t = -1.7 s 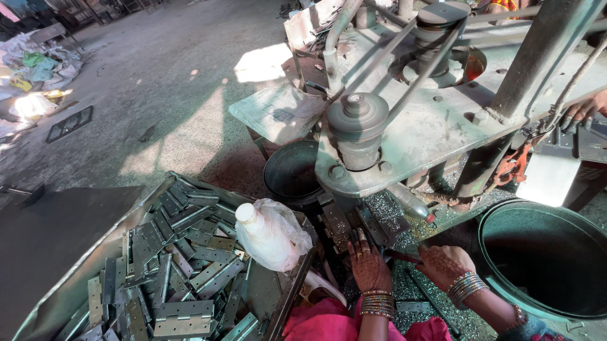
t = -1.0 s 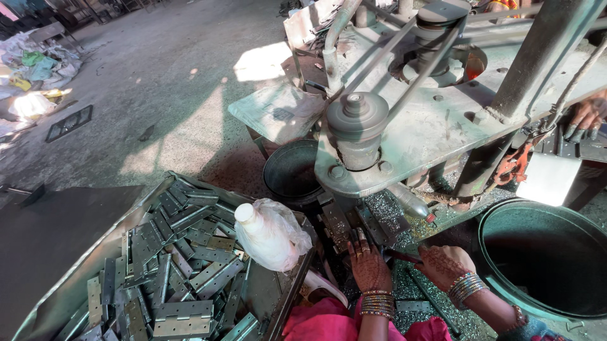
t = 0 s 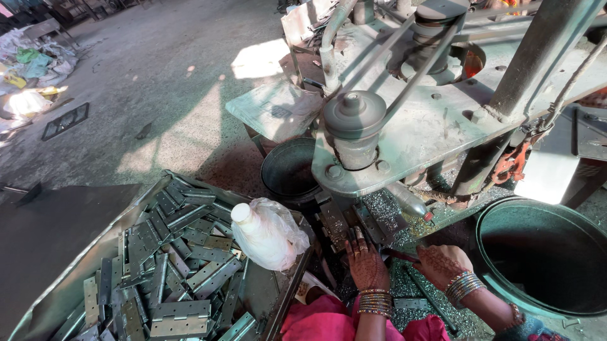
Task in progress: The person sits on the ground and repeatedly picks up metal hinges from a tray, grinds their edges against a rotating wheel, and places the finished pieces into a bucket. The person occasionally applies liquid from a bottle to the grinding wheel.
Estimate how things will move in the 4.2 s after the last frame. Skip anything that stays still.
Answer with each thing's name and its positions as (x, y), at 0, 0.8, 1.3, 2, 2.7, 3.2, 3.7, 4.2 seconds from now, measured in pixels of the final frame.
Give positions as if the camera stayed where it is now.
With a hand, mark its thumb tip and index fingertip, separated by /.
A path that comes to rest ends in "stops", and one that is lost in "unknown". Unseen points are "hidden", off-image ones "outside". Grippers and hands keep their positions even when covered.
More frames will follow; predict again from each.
bent metal lever handle: (400, 255) (398, 257) (403, 265) (404, 277) (405, 280) (408, 282) (407, 274) (405, 286)
steel hinge with holes: (358, 224) (353, 224) (351, 230) (352, 227) (345, 226) (349, 226) stops
left hand: (375, 254)/(364, 235) (372, 247)/(366, 243) (369, 251)/(362, 246) (369, 257)/(362, 252) (365, 242)/(356, 237) (368, 245)/(356, 240) (366, 245)/(357, 233) (369, 246)/(360, 243)
right hand: (414, 266)/(425, 257) (412, 268)/(422, 258) (415, 282)/(425, 267) (426, 304)/(433, 297) (419, 296)/(432, 294) (421, 298)/(432, 295) (421, 292)/(429, 283) (420, 303)/(427, 296)

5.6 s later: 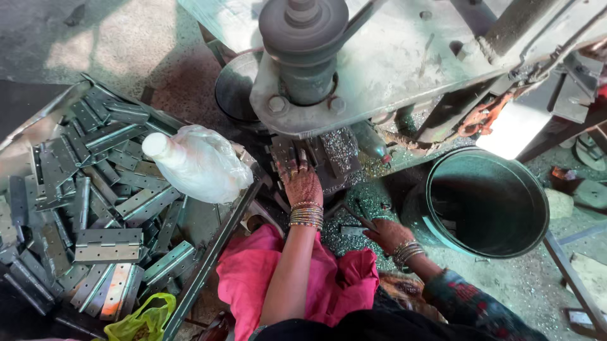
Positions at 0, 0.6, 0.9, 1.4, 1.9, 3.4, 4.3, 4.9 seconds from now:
bent metal lever handle: (353, 214) (357, 217) (355, 222) (355, 210) (350, 202) (357, 215) (355, 217) (343, 202)
steel hinge with holes: (298, 154) (298, 148) (294, 149) (320, 170) (308, 156) (306, 161) (295, 147) (295, 145)
steel hinge with holes: (168, 263) (168, 263) (168, 263) (168, 263) (168, 263) (168, 263) (168, 263) (160, 247)
left hand: (312, 174)/(308, 166) (311, 160)/(305, 154) (310, 160)/(305, 153) (320, 198)/(315, 183) (326, 160)/(320, 158) (322, 180)/(313, 169) (312, 160)/(305, 152) (184, 261)/(168, 241)
right hand: (366, 236)/(376, 232) (366, 240)/(376, 237) (365, 242)/(374, 237) (362, 204)/(371, 189) (358, 200)/(366, 193) (364, 237)/(376, 235) (365, 236)/(373, 232) (352, 194)/(361, 186)

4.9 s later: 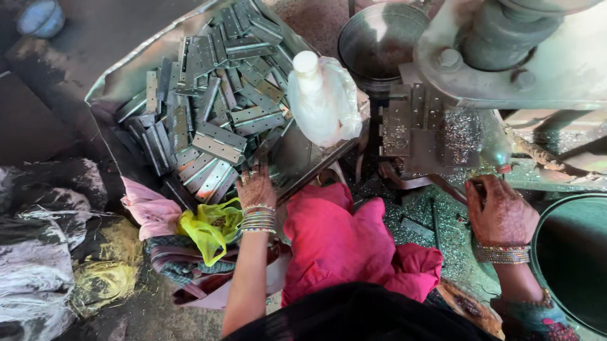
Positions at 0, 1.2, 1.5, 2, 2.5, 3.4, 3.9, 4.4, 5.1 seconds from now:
bent metal lever handle: (450, 189) (452, 191) (445, 201) (434, 210) (435, 216) (436, 220) (465, 194) (452, 198) (437, 209)
steel hinge with holes: (256, 163) (425, 162) (423, 150) (417, 141) (419, 131) (414, 120) (440, 175) (428, 142) (423, 136)
left hand: (270, 183)/(264, 161) (407, 161)/(414, 142) (418, 180)/(416, 171) (413, 164)/(406, 160) (420, 151)/(417, 141) (418, 133)/(415, 127) (408, 189)/(412, 177) (425, 151)/(415, 146) (420, 167)/(416, 160)
right hand: (465, 185)/(478, 181) (456, 197)/(473, 194) (450, 226)/(464, 218) (440, 235)/(452, 241) (438, 235)/(448, 235) (440, 241)/(450, 238) (469, 200)/(479, 190) (466, 198)/(477, 192) (438, 235)/(450, 238)

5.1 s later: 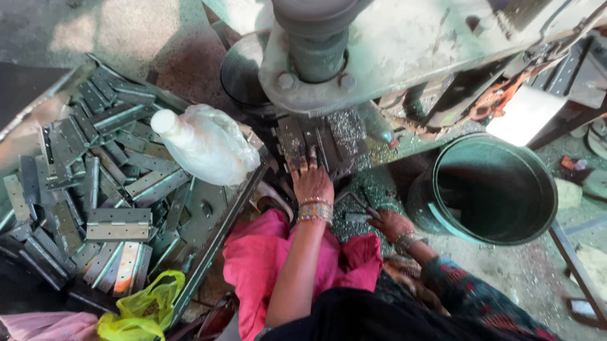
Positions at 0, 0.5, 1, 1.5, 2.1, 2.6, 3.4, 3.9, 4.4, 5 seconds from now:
bent metal lever handle: (358, 201) (360, 205) (358, 201) (359, 209) (356, 183) (350, 187) (353, 190) (360, 204) (360, 196) (357, 196)
steel hinge with holes: (309, 150) (308, 150) (307, 144) (294, 138) (296, 124) (296, 124) (296, 124) hidden hidden hidden
steel hinge with holes: (119, 224) (119, 224) (119, 224) (119, 224) (119, 224) (112, 222) (311, 153) (315, 149) (311, 140) (302, 136)
left hand: (325, 174)/(321, 168) (323, 171)/(317, 165) (321, 163)/(317, 154) (312, 155)/(307, 147) (196, 202)/(183, 206) (165, 217)/(157, 217) (312, 166)/(307, 151) (326, 173)/(324, 165) (323, 170)/(321, 165) (319, 156)/(316, 152)
right hand: (367, 223)/(379, 221) (369, 223)/(380, 220) (369, 224)/(378, 221) (369, 229)/(378, 222) (374, 182)/(382, 176) (364, 189)/(375, 176) (359, 201)/(370, 188) (369, 224)/(375, 219) (365, 216)/(374, 212) (370, 219)/(379, 215)

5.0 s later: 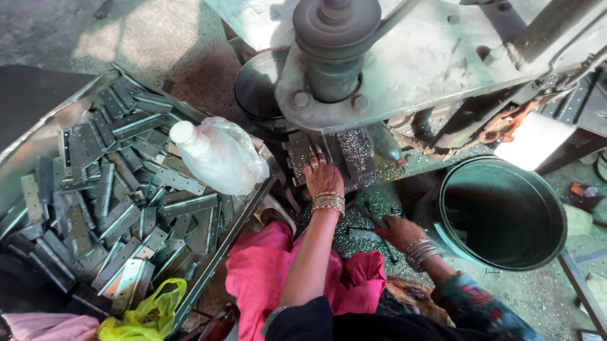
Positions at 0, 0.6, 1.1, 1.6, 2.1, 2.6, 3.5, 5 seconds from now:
bent metal lever handle: (366, 214) (368, 217) (367, 219) (366, 207) (365, 209) (367, 216) (366, 215) (360, 202)
steel hinge with holes: (318, 152) (312, 143) (305, 142) (338, 173) (330, 178) (323, 163) (314, 152) (324, 135)
left hand: (332, 171)/(328, 167) (323, 154)/(320, 151) (322, 158)/(318, 153) (339, 194)/(340, 183) (336, 194)/(331, 184) (334, 179)/(332, 174) (329, 168)/(325, 161) (207, 209)/(195, 197)
right hand: (378, 238)/(387, 234) (373, 238)/(382, 233) (374, 238)/(383, 233) (373, 208)/(381, 201) (373, 211)/(382, 203) (376, 229)/(387, 227) (376, 235)/(387, 231) (375, 208)/(388, 196)

